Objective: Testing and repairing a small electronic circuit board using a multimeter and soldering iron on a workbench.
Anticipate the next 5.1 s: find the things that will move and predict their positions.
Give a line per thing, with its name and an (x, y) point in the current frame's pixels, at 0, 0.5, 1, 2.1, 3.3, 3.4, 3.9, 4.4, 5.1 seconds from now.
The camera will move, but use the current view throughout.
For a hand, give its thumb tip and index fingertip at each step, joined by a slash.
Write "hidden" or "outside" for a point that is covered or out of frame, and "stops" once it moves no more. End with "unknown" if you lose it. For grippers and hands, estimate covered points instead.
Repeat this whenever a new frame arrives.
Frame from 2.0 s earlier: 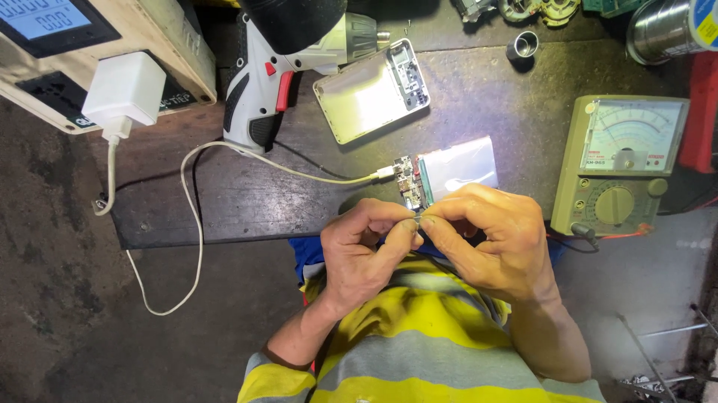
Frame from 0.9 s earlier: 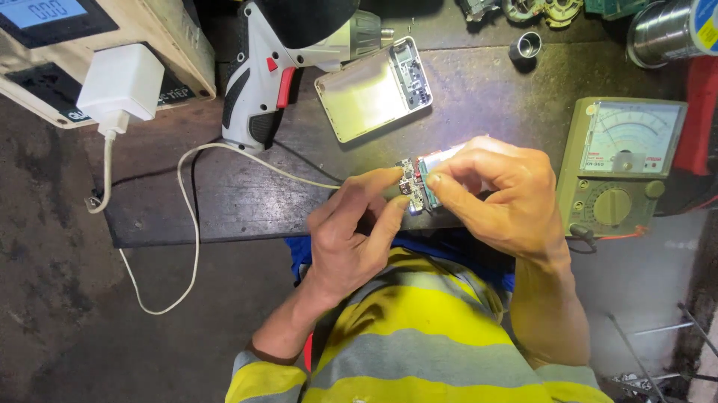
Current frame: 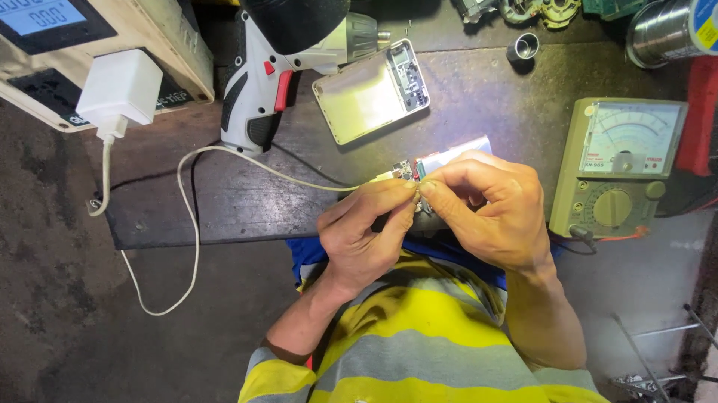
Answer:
short thin jumper wire: (418, 186) (416, 161) (423, 180) (421, 195) (419, 161) stops
left hand: (419, 195)/(413, 192) (399, 194)/(398, 190) (407, 195)/(397, 171) (415, 200)/(419, 200) (400, 205)/(402, 192) (397, 204)/(400, 188) stops
right hand: (424, 184)/(424, 191) (421, 154)/(426, 167) (430, 177)/(427, 186) (428, 200)/(423, 190) (424, 158)/(431, 169) (424, 158)/(431, 171) (421, 156)/(427, 172) stops

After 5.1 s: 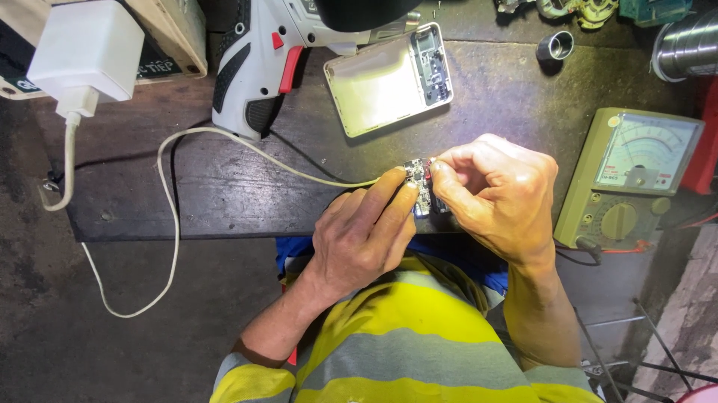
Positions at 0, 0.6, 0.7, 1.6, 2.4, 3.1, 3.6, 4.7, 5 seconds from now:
short thin jumper wire: (432, 162) (431, 163) (432, 163) (431, 164) (432, 163) (435, 177) (435, 176) (446, 172) (443, 172)
small circuit board with attached silver battery: (418, 186) (418, 185) (418, 185) (418, 187) (419, 185) (429, 189) (428, 189) (437, 189) (434, 190)
left hand: (407, 204)/(415, 187) (408, 203)/(416, 185) (410, 204)/(416, 187) (408, 204)/(415, 188) (411, 203)/(415, 188) (429, 181)/(425, 167) (427, 179)/(427, 167) (437, 190)/(446, 175) (430, 192)/(441, 176)
right hand: (437, 159)/(441, 172) (436, 159)/(438, 168) (435, 160)/(439, 172) (434, 164)/(436, 173) (435, 165)/(438, 176) (445, 166)/(445, 178) stops

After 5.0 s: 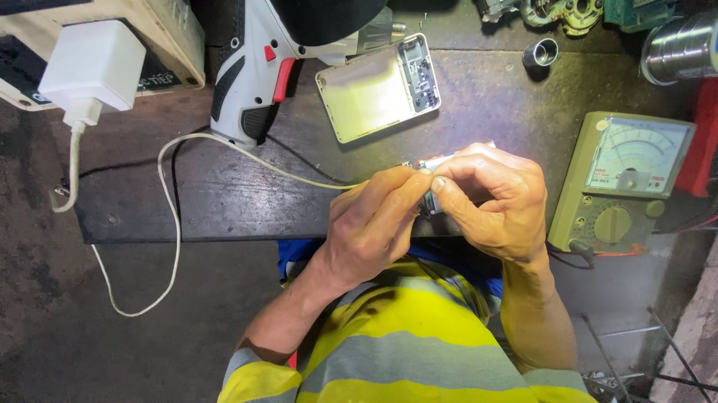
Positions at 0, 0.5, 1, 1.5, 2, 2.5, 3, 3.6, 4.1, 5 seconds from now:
short thin jumper wire: (432, 176) (428, 176) (423, 165) stops
small circuit board with attached silver battery: (424, 193) (420, 188) (409, 187) stops
left hand: (421, 195)/(430, 180) (424, 192)/(423, 177) (402, 204)/(405, 191) stops
right hand: (432, 173)/(428, 181) (434, 169)/(434, 180) (427, 166)/(430, 177) (423, 162)/(424, 175) (422, 162)/(424, 173) (423, 163)/(422, 174) (428, 159)/(423, 171) stops

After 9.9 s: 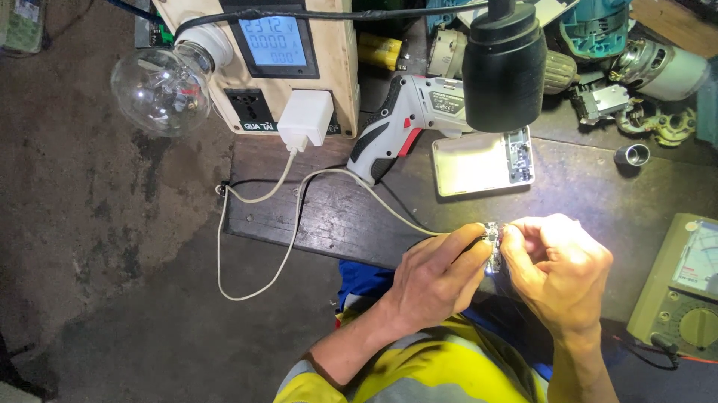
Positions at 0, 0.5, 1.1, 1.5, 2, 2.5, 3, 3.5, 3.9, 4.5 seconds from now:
short thin jumper wire: (504, 226) (505, 225) (506, 225) (506, 224) (507, 224) (507, 225) (514, 232) (514, 279) (503, 281) (512, 293)
left hand: (480, 257)/(486, 247) (482, 257)/(488, 246) (485, 259)/(489, 249) (485, 257)/(489, 246) (484, 256)/(488, 245) (485, 256)/(488, 245) (485, 255)/(490, 246) (513, 287)/(514, 282) (490, 282)/(494, 285) (490, 307)/(509, 292)
right hand: (512, 228)/(516, 235) (516, 223)/(513, 234) (515, 224)/(512, 234) (514, 224)/(510, 234) (515, 224)/(510, 234) (514, 225)/(510, 233) (519, 228)/(515, 235) (523, 272)/(525, 286) (522, 288)/(513, 284) (520, 289)/(510, 302)

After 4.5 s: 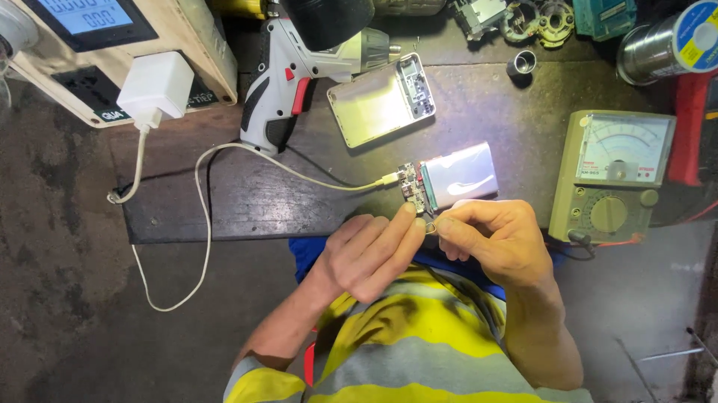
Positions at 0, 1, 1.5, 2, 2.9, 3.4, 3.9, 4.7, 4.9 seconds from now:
short thin jumper wire: (432, 227) (428, 229) (426, 227) (421, 216) (415, 233) (424, 228) (438, 197) (429, 167) (429, 166)
left hand: (406, 245)/(425, 226) (423, 233)/(425, 240) (421, 233)/(422, 242) (408, 216)/(409, 225) (408, 230)/(410, 239) (410, 228)/(409, 232) (418, 209)/(415, 203) (405, 192)/(400, 188) (411, 192)/(405, 183)
right hand: (442, 222)/(437, 237) (438, 224)/(435, 234) (438, 229)/(436, 228) (432, 227)/(421, 212) (420, 239)/(422, 242) (425, 239)/(421, 224) (446, 197)/(452, 204) (435, 163)/(448, 185) (434, 164)/(448, 184)

